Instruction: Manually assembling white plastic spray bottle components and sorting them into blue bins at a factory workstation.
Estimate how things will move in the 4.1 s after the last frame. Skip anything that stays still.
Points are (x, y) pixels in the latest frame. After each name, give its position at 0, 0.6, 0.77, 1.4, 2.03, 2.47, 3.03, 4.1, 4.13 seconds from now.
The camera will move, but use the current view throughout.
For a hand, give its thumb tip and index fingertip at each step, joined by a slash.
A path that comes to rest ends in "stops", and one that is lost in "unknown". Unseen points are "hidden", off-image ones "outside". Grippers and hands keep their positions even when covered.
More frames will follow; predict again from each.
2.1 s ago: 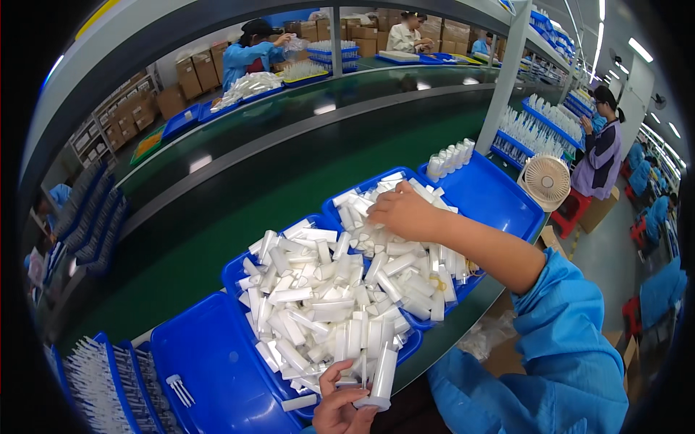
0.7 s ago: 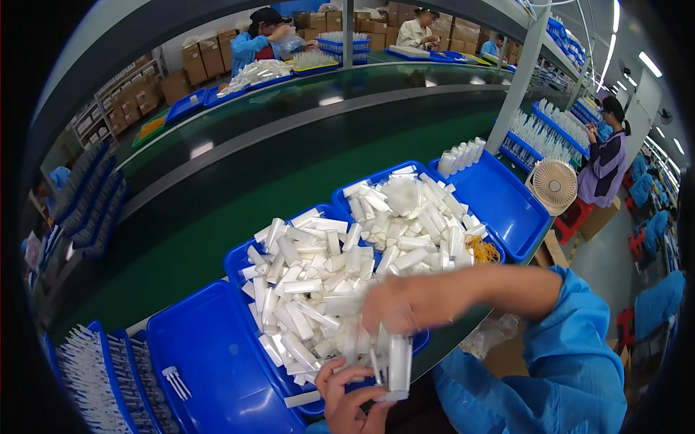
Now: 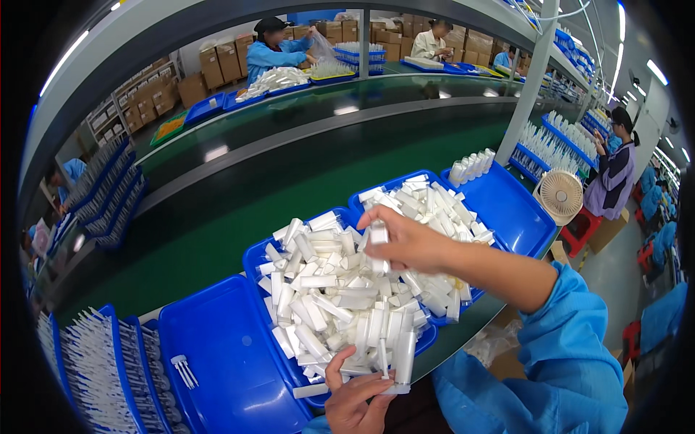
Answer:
white pronged spindle assembly: (397, 369) (404, 368) (408, 372) (365, 372) (397, 370) (406, 368) (423, 376) (403, 392) (401, 392)
white wrapped plastic segment: (379, 246) (401, 320) (411, 343) (360, 361) hidden hidden hidden hidden hidden
white wrapped plastic segment: hidden hidden hidden hidden (387, 304) (401, 315) (426, 339) hidden hidden
left hand: (389, 391)/(388, 383) (396, 386)/(401, 383) (402, 389)/(400, 390) (371, 394)/(355, 388) (403, 391)/(403, 386) (412, 389)/(410, 383) (428, 394)/(421, 381) (432, 414)/(428, 396) (431, 414)/(426, 396)
right hand: (369, 257)/(360, 228) (399, 315)/(399, 309) (405, 331)/(403, 329) (325, 239)/(320, 229) (376, 293)/(362, 288) (391, 304)/(378, 305) (415, 328)/(417, 327) (478, 226)/(477, 215) (482, 231)/(481, 221)

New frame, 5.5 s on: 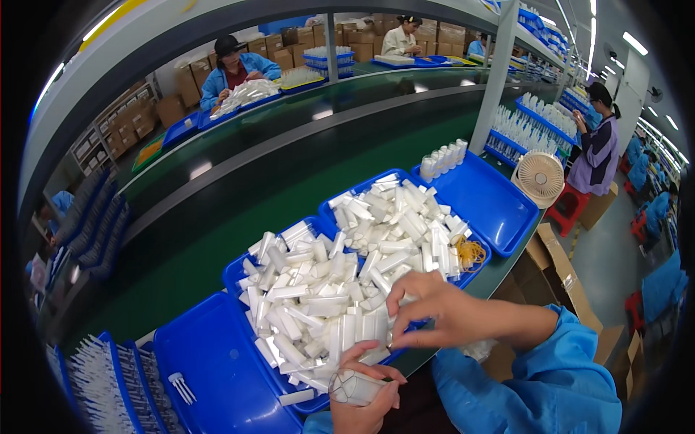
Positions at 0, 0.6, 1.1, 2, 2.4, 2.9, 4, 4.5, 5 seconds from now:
white pronged spindle assembly: (356, 388) (359, 388) (373, 400) (440, 168) (438, 175) stops
white pronged spindle assembly: (181, 387) (181, 387) (181, 387) hidden hidden hidden (341, 377) (347, 364) (352, 360)
white wrapped plastic segment: hidden hidden hidden hidden hidden hidden (387, 319) (405, 305) (424, 339)
yellow rubber band: (392, 331) (386, 368) (380, 397) hidden hidden hidden hidden hidden hidden
left hand: (396, 382)/(380, 369) (374, 392)/(297, 342) (388, 395)/(355, 378) (172, 367)/(157, 367) (189, 382)/(175, 376) (212, 412)/(203, 408) (351, 390)/(340, 368) (330, 371)/(344, 352) (348, 368)/(345, 346)
right hand: (405, 340)/(407, 334) outside (391, 416)/(353, 390) (437, 177)/(444, 153) (416, 181)/(427, 152) (360, 220)/(364, 206) (390, 321)/(366, 306) (395, 312)/(396, 291) (400, 339)/(388, 318)

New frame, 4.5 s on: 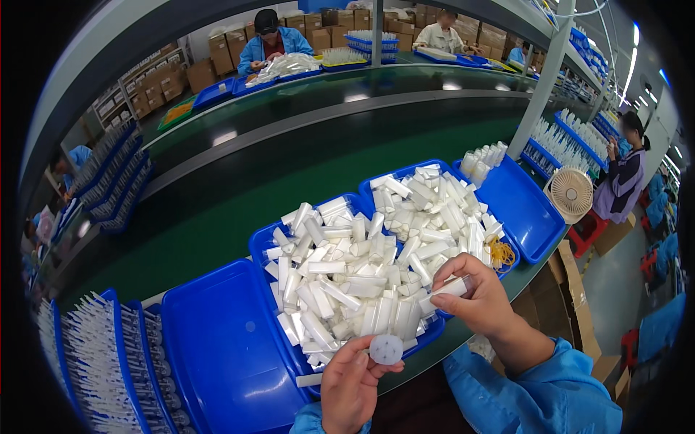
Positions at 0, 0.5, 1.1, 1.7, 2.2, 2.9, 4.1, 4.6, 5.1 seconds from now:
white pronged spindle assembly: (386, 348) (388, 345) (387, 341) (387, 339) (392, 341) (397, 357) (429, 379) (432, 373) (411, 363)
white wrapped plastic segment: (445, 294) (461, 330) hidden hidden hidden (446, 370) (453, 333) (455, 348) (410, 354)
left hand: (361, 355)/(378, 335) (379, 353)/(377, 330) (379, 349)/(381, 328) (377, 346)/(376, 326) (380, 347)/(381, 326) (404, 362)/(392, 342) (426, 400)/(423, 391) (429, 396)/(423, 386) (407, 390)/(394, 378)
right hand: (435, 300)/(438, 279) (436, 328)/(429, 305) (410, 368)/(395, 341) (413, 369)/(397, 351) (417, 362)/(401, 349) (432, 378)/(429, 357) (456, 318)/(449, 319) (456, 339)/(448, 343) (476, 191)/(482, 194)

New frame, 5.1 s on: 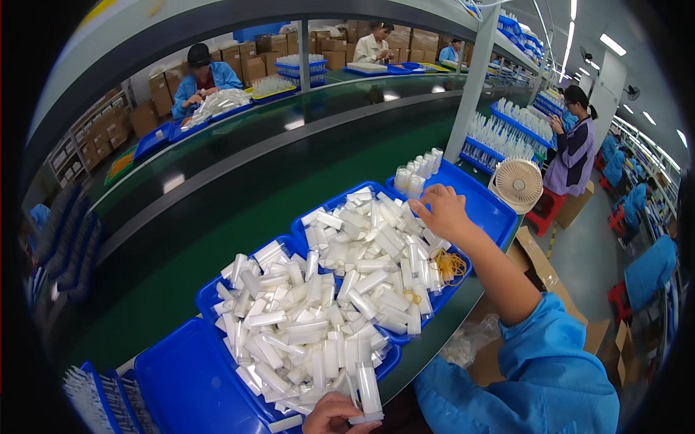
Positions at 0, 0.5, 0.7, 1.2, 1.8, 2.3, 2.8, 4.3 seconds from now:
white pronged spindle assembly: (365, 401) (360, 402) (366, 403) (372, 400) (380, 402) (386, 410) (386, 417) (364, 400)
white wrapped plastic segment: (368, 388) (367, 388) (373, 388) (383, 390) (393, 393) (401, 403) hidden hidden
white wrapped plastic segment: hidden (405, 213) (391, 243) (372, 330) (378, 345) (390, 366) (391, 392) (374, 390)
left hand: (376, 422)/(357, 414) (367, 420)/(350, 408) (372, 420)/(360, 410) (379, 418)/(373, 413) (387, 422)/(382, 417) (389, 429)/(388, 425) outside/(386, 430) (372, 424)/(369, 421)
right hand: (412, 208)/(420, 208) (403, 223)/(409, 219) (391, 250)/(389, 240) (370, 325)/(348, 311) (377, 331)/(367, 335) (381, 359)/(381, 355) (385, 389)/(383, 384) (343, 355)/(336, 346)

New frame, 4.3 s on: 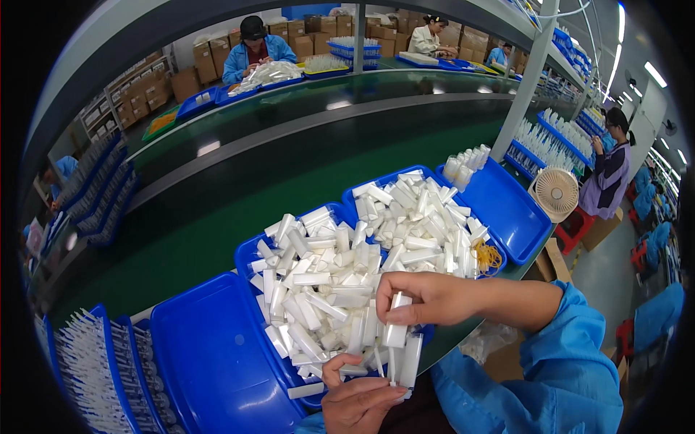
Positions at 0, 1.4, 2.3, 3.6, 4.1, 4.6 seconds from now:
white pronged spindle assembly: (397, 371) (383, 369) (400, 369) (378, 392) (367, 383) (381, 414)
white wrapped plastic segment: (396, 321) (364, 358) (380, 361) hidden hidden hidden
white wrapped plastic segment: hidden (366, 259) (404, 332) hidden hidden hidden
left hand: (401, 397)/(399, 393) (387, 392)/(380, 384) (401, 393)/(400, 392) (414, 406)/(399, 382) (406, 385)/(393, 375) (403, 405)/(361, 374)
right hand: (389, 321)/(381, 313) (384, 262)/(368, 247) (396, 333)/(396, 323) (473, 245)/(472, 237) (453, 263)/(455, 258) (437, 298)/(445, 333)

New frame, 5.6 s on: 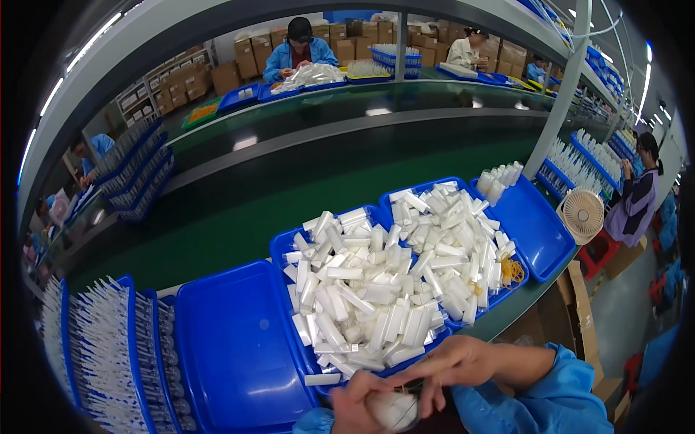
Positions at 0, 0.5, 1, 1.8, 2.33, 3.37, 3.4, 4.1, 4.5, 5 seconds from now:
white pronged spindle assembly: (393, 410) (489, 235) (509, 182) hidden hidden hidden hidden hidden hidden hidden
white wrapped plastic segment: (323, 379) (323, 379) (323, 379) (323, 379) (314, 378) (468, 314) (468, 313) (460, 307) (422, 346) (444, 319)
blue tray of pronged spindles: (109, 356) (109, 356) (109, 356) (104, 367) (95, 376) (233, 353) (235, 353) (240, 342) stops
white pronged spindle assembly: hidden hidden hidden hidden hidden hidden hidden (280, 408) (331, 396) (415, 380)
left hand: (406, 389)/(365, 361) (317, 419)/(247, 411) outside outside/(136, 432) outside outside/(296, 431) outside (296, 422)/(288, 411) (314, 415)/(309, 397) (415, 393)/(414, 385)
right hand: (436, 385)/(399, 378) (496, 252)/(499, 223) (503, 179)/(509, 178) (350, 388)/(338, 378) (325, 382)/(328, 372) (471, 323)/(474, 307) (470, 321)/(472, 306) (463, 308)/(460, 273) (423, 342)/(410, 320) (447, 305)/(436, 295)

